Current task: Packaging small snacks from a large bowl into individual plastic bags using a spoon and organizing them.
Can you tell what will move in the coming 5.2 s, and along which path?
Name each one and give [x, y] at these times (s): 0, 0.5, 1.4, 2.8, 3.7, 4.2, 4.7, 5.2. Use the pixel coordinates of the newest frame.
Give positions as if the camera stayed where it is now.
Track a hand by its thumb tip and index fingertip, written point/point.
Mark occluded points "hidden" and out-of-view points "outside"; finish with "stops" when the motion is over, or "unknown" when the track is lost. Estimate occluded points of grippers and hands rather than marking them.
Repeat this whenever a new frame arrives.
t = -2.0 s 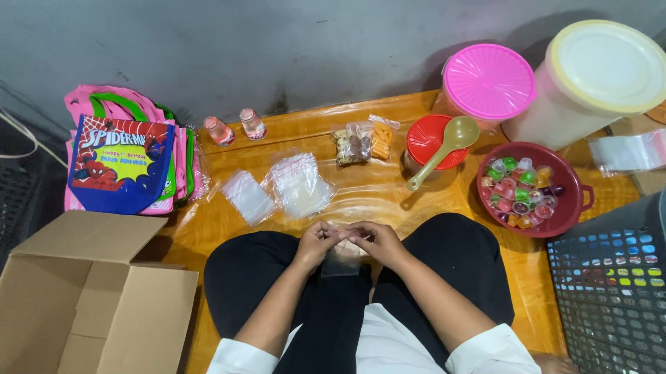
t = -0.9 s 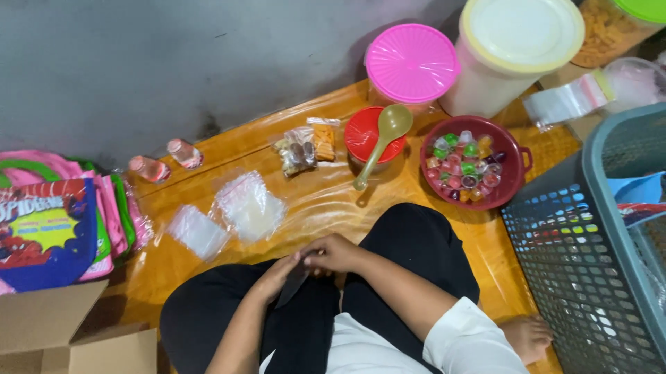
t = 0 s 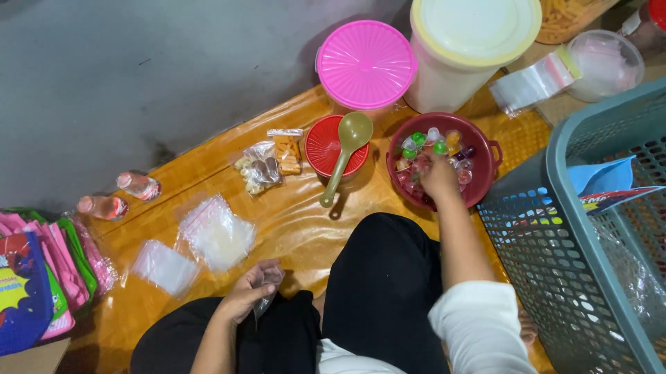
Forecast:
small clear zip bag for jelly cups: [265, 294] [269, 284] [284, 279] [273, 280] [281, 279] [271, 297] [271, 322] [273, 286]
green jelly cup: hidden hidden hidden hidden [418, 159] [350, 236] [268, 328] [266, 310]
left hand: [276, 285]/[279, 264] [276, 274]/[277, 258] [298, 284]/[286, 255] [277, 279]/[271, 256] [285, 275]/[280, 250] [283, 292]/[282, 266] [271, 305]/[278, 280] [293, 294]/[276, 268]
right hand: [421, 168]/[422, 154] [417, 157]/[418, 139] [335, 232]/[327, 206] [397, 156]/[397, 157] [407, 164]/[417, 152] [258, 296]/[247, 270] [273, 318]/[261, 309] [276, 280]/[274, 282]

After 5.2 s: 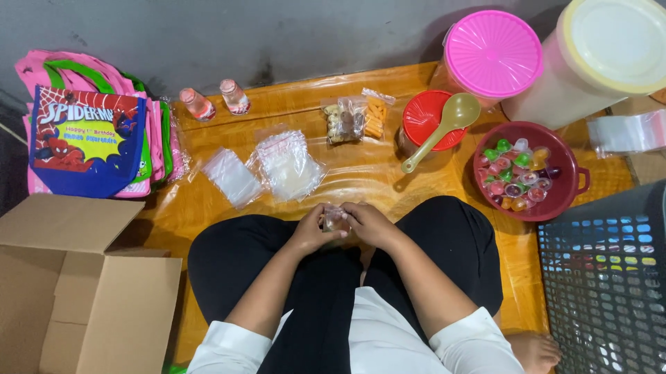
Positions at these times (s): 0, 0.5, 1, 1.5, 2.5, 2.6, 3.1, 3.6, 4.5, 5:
small clear zip bag for jelly cups: [335, 223] [336, 218] [332, 207] [335, 208] [336, 211] [336, 210] [342, 210] [351, 163] [351, 145] [351, 145]
red jelly cup: hidden [334, 222] [337, 215] [339, 209] hidden hidden [347, 213] [351, 188] [358, 146] [358, 146]
green jelly cup: [324, 241] [323, 229] [322, 217] [327, 214] hidden hidden [335, 214] [346, 167] [344, 145] [344, 145]
blue Spider-Man goodie bag: [87, 140] [87, 140] [87, 140] [87, 140] [87, 140] [87, 140] [87, 140] [87, 140] [86, 136] [70, 135]
left hand: [348, 237]/[337, 211] [335, 206]/[335, 209] [329, 192]/[331, 189] [325, 196]/[326, 196] [332, 201]/[334, 200] [332, 199]/[334, 199] [328, 196]/[328, 200] [316, 188]/[314, 185] [142, 158]/[118, 150] [96, 168]/[97, 165]
right hand: [344, 217]/[339, 219] [347, 209]/[344, 200] [351, 195]/[350, 190] [348, 194]/[347, 189] [343, 202]/[341, 199] [343, 202]/[346, 199] [346, 196]/[361, 193] [349, 177]/[363, 164] [405, 253]/[407, 244] unknown

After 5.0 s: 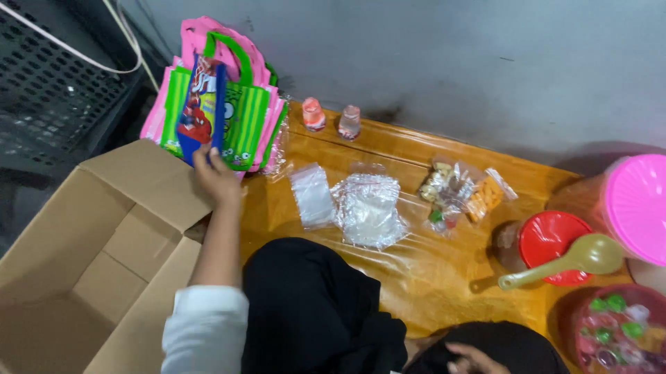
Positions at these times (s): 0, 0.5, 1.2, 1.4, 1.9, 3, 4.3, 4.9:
blue Spider-Man goodie bag: [203, 109] [458, 359] [445, 333] [441, 320] [465, 303] [425, 314] [422, 312] [432, 298]
left hand: [215, 154]/[216, 151] outside [406, 308]/[402, 271] [391, 281]/[395, 271] [389, 257]/[394, 252] [394, 266]/[393, 260] [376, 300]/[390, 270] [383, 309]/[402, 275]

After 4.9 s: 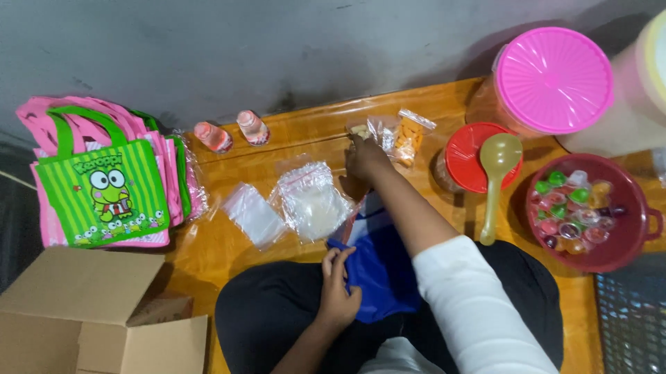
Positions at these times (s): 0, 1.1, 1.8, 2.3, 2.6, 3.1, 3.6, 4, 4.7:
blue Spider-Man goodie bag: [380, 260] [394, 262] [384, 269] [347, 266] [390, 229] [378, 266] [387, 266] [385, 266] [377, 256]
packet of pale snacks: [360, 135] [364, 275] [358, 269] hidden hidden hidden [362, 269] [362, 267] [358, 256]
small pale pink drink bottle: [252, 128] [252, 128] [252, 128] [252, 128] [249, 133] [296, 176] [389, 256] [381, 262] hidden
left hand: [350, 287]/[353, 249] [347, 291]/[351, 256] [358, 291]/[345, 252] [352, 298]/[356, 252] [344, 289]/[344, 242] [363, 289]/[349, 242] [347, 288]/[338, 243] stops
right hand: [351, 159]/[352, 136] [374, 285]/[360, 257] [359, 285]/[355, 259] [252, 154]/[237, 117] [255, 141]/[248, 133] [307, 179]/[297, 158] [384, 249]/[384, 237] [376, 258]/[379, 239] [405, 180]/[400, 143]

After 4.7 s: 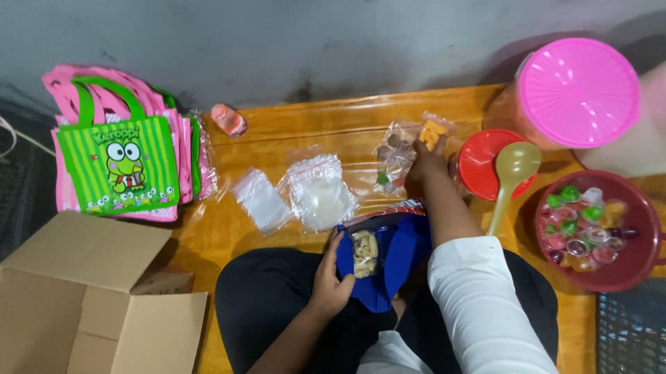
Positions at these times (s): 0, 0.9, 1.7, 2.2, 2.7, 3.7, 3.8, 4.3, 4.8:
small clear zip bag for jelly cups: [389, 181] [389, 181] [389, 181] [393, 181] [396, 181] [375, 248] [372, 242] [382, 271] hidden
green jelly cup: [382, 179] [382, 179] [382, 179] hidden hidden [379, 242] [369, 240] [379, 270] hidden
blue Spider-Man goodie bag: [383, 255] [396, 254] [391, 262] [377, 255] [382, 256] [395, 265] [397, 265] [401, 267] [399, 260]
packet of pale snacks: [364, 252] [369, 257] [366, 258] [365, 249] [365, 255] [365, 278] [365, 281] hidden hidden
packet of round brown snacks: [395, 148] [395, 148] [395, 148] [395, 141] [392, 158] [369, 226] [368, 224] [387, 250] hidden
packet of orange snacks: [431, 135] [400, 228] hidden hidden hidden hidden hidden [418, 250] hidden
left hand: [349, 274]/[341, 234] [349, 278]/[340, 232] [353, 278]/[344, 230] [357, 273]/[348, 232] [356, 272]/[345, 231] [353, 288]/[346, 237] [352, 287]/[345, 238] [354, 263]/[339, 227] [378, 238]/[380, 236]
right hand: [418, 181]/[417, 144] [386, 248]/[395, 229] [377, 233]/[374, 219] [374, 178]/[382, 146] [392, 166]/[399, 160] [379, 226]/[386, 215] [381, 230]/[385, 220] [416, 322]/[410, 296] [411, 261]/[407, 241]

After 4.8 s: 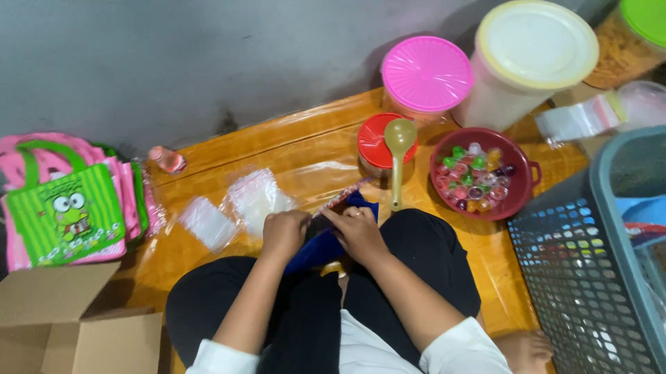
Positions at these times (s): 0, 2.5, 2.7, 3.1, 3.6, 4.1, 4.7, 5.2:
blue Spider-Man goodie bag: [325, 234] outside stops
large white container with yellow-rimmed lid: [523, 62] [523, 62] [523, 62] [523, 62] [523, 62] [523, 62] [544, 54] [467, 64]
left hand: [308, 223]/[311, 222] [183, 248]/[184, 243] [180, 246]/[182, 241] [174, 255]/[171, 249] [196, 239]/[196, 234] [195, 249]/[191, 247] [216, 262]/[212, 258] [209, 252]/[206, 246]

